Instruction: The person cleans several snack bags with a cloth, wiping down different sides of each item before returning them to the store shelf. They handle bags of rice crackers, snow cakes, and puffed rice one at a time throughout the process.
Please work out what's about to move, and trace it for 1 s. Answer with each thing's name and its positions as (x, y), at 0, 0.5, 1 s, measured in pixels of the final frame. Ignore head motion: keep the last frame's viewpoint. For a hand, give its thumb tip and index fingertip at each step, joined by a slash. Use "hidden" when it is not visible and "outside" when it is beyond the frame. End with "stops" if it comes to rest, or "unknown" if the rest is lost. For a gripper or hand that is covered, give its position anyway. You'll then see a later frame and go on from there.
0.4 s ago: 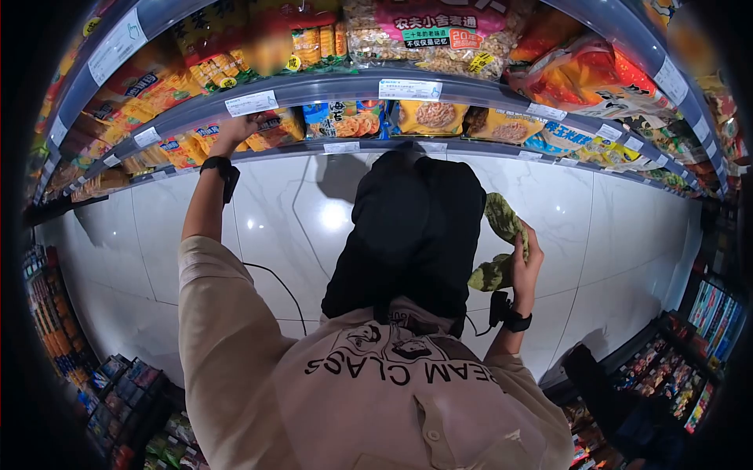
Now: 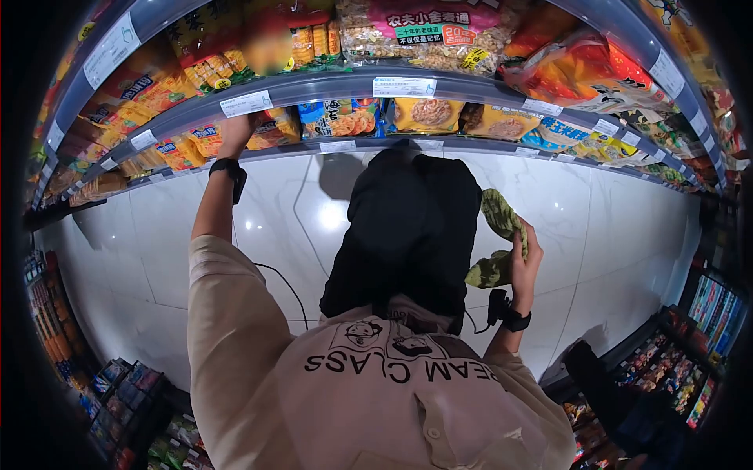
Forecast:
green cloth: (504, 236) (502, 233) (515, 250)
right hand: (519, 232)/(519, 218) (518, 226)/(517, 214) (531, 249)/(530, 235)

